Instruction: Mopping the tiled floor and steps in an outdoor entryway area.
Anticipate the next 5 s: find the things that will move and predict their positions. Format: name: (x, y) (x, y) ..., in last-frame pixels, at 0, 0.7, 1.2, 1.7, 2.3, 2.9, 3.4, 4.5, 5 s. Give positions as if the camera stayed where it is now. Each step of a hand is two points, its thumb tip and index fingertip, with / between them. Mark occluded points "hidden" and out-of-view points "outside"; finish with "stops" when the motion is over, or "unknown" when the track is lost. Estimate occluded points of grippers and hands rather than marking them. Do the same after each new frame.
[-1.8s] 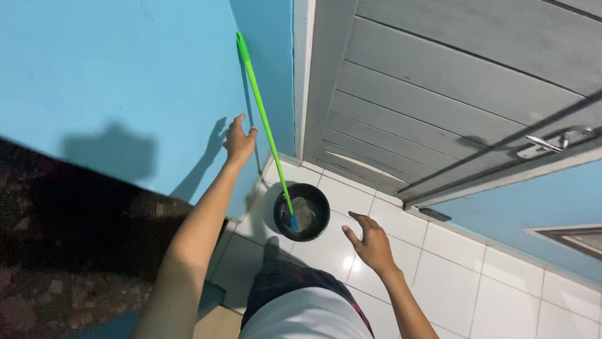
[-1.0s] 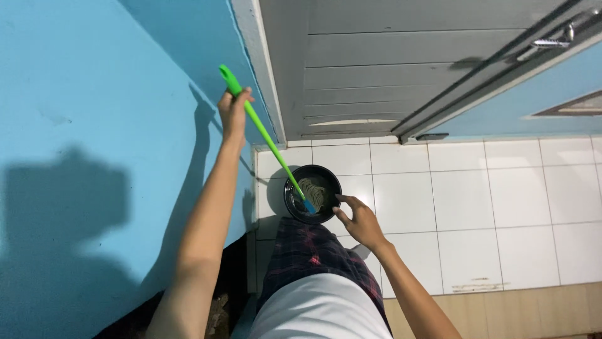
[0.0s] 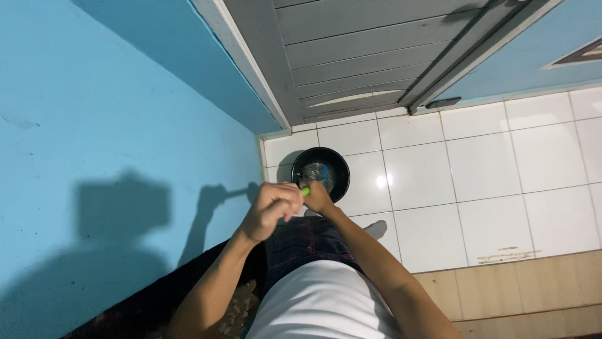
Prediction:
green-handled mop: (306, 191) (327, 187) (329, 184) (334, 180) (382, 199) (415, 173) (456, 166) (575, 167) outside
black bucket: (321, 174) (334, 158) (347, 161) (370, 165) (416, 194) (437, 170) (473, 167) (577, 160) outside
left hand: (288, 206)/(280, 217) (327, 212)/(316, 212) (322, 197)/(313, 197) (319, 180)/(310, 180) (371, 201)/(376, 203) (413, 183)/(412, 179) (466, 170)/(467, 169) outside outside
right hand: (295, 196)/(301, 191) (317, 187)/(320, 190) (320, 186)/(323, 186) (326, 183)/(329, 182) (374, 201)/(383, 201) (400, 172)/(395, 171) (442, 163)/(439, 162) (553, 166)/(549, 167) outside/(601, 135)

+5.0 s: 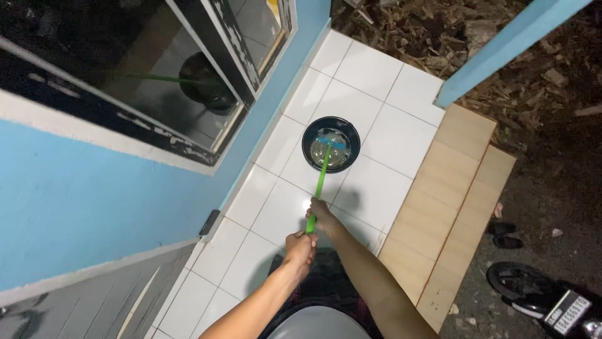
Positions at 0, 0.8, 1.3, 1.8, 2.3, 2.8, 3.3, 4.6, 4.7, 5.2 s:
green-handled mop: (321, 183) (311, 60) (303, 15) outside outside outside outside outside outside outside
black bucket: (331, 144) (308, 31) outside outside outside stops
left hand: (315, 236)/(312, 238) (320, 74)/(320, 75) (308, 19)/(307, 21) outside outside outside outside outside outside outside
right hand: (311, 198)/(311, 203) (305, 83)/(306, 88) (297, 43)/(298, 47) (313, 7)/(311, 14) outside outside outside outside outside outside

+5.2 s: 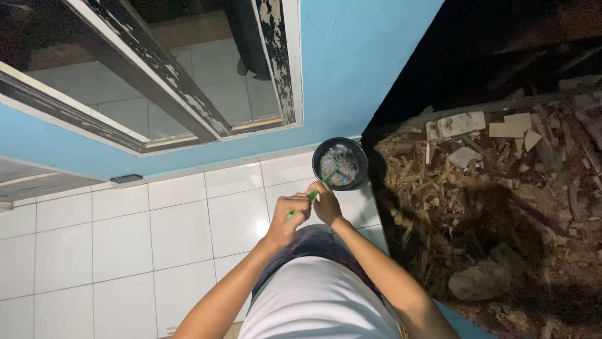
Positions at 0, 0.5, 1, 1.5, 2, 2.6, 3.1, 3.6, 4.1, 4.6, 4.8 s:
green-handled mop: (313, 193) (320, 181) (312, 173) (320, 166) (311, 163) (311, 168) (313, 174) (306, 180) (298, 183) (303, 181) (312, 172)
left hand: (305, 214)/(299, 217) (302, 196)/(297, 202) (291, 166)/(293, 181) (329, 161)/(321, 154) (307, 154)/(297, 147) (304, 163)/(298, 158) (311, 158)/(300, 179) (263, 195)/(242, 208) (206, 219)/(196, 228) (261, 178)/(260, 198) (277, 171)/(279, 173)
right hand: (312, 195)/(310, 188) (327, 209)/(333, 197) (337, 209)/(339, 204) (330, 204)/(333, 197) (319, 200)/(323, 192) (312, 202)/(317, 192) (313, 196)/(328, 181) (314, 182)/(318, 168) (311, 184)/(315, 170) (311, 186)/(315, 171) (317, 176)/(319, 169)

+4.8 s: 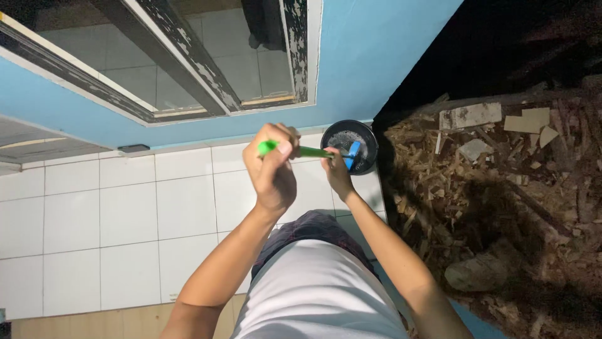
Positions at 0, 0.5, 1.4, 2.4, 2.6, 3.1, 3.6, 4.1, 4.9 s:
green-handled mop: (318, 153) (330, 172) (317, 167) (323, 170) (322, 178) (312, 168) (306, 176) (313, 172) (311, 173)
left hand: (284, 149)/(286, 151) (329, 185)/(327, 170) (287, 153)/(292, 164) (310, 168)/(305, 170) (314, 188)/(301, 205) (252, 139)/(257, 164) (244, 158)/(246, 192) (282, 174)/(264, 189) (257, 158)/(247, 186)
right hand: (322, 158)/(325, 151) (333, 168)/(335, 172) (313, 160)/(324, 167) (320, 166)/(325, 171) (317, 173)/(324, 180) (309, 161)/(317, 171) (305, 176)/(316, 179) (311, 164)/(320, 177) (313, 163)/(321, 175)

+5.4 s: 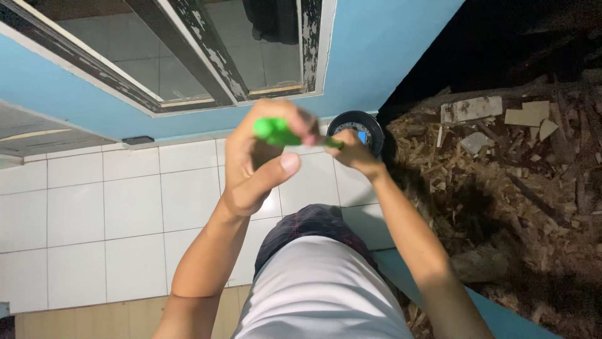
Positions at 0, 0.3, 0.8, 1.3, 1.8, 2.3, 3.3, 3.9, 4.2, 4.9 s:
green-handled mop: (333, 143) (370, 120) (373, 114) (375, 112) (322, 139) (306, 152) (326, 141) (418, 120) (376, 110) (359, 101)
left hand: (288, 158)/(290, 137) (296, 163)/(306, 100) (295, 156)/(309, 128) (296, 157)/(307, 131) (303, 152)/(316, 133) (253, 148)/(242, 135) (298, 160)/(304, 149) (362, 147)/(364, 138) (396, 122)/(398, 83) (380, 109)/(371, 96)
right hand: (327, 147)/(340, 152) (352, 131)/(369, 135) (353, 124)/(372, 129) (357, 124)/(376, 131) (323, 146)/(336, 150) (310, 157)/(314, 157) (329, 149)/(335, 155) (392, 114)/(402, 130) (347, 137)/(351, 132) (334, 123)/(344, 95)

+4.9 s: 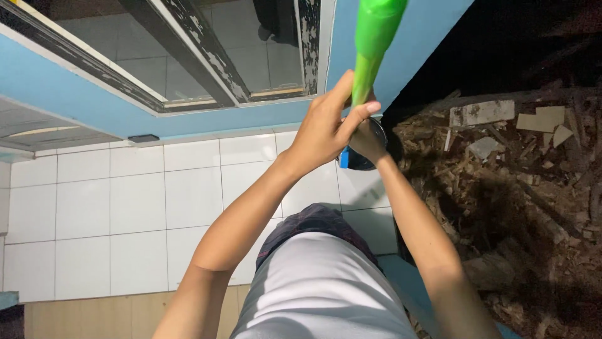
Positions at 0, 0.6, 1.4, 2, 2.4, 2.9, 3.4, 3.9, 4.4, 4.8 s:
green-handled mop: (358, 99) (377, 95) (334, 112) (375, 129) (389, 125) (389, 120) (350, 123) (367, 127) (357, 118) (363, 106)
left hand: (376, 105)/(368, 93) (395, 106)/(381, 85) (352, 105)/(341, 75) (372, 115)/(370, 72) (347, 128)/(348, 113) (334, 135)/(337, 129) (356, 136)/(349, 96) (347, 131)/(346, 111) (375, 126)/(371, 93) (387, 103)/(380, 103)
right hand: (334, 121)/(346, 93) (342, 131)/(346, 116) (330, 138)/(334, 141) (348, 133)/(350, 134) (363, 128)/(373, 137) (366, 121)/(377, 133) (338, 138)/(341, 142) (348, 133)/(357, 143) (348, 134)/(350, 133) (348, 127)/(353, 115)

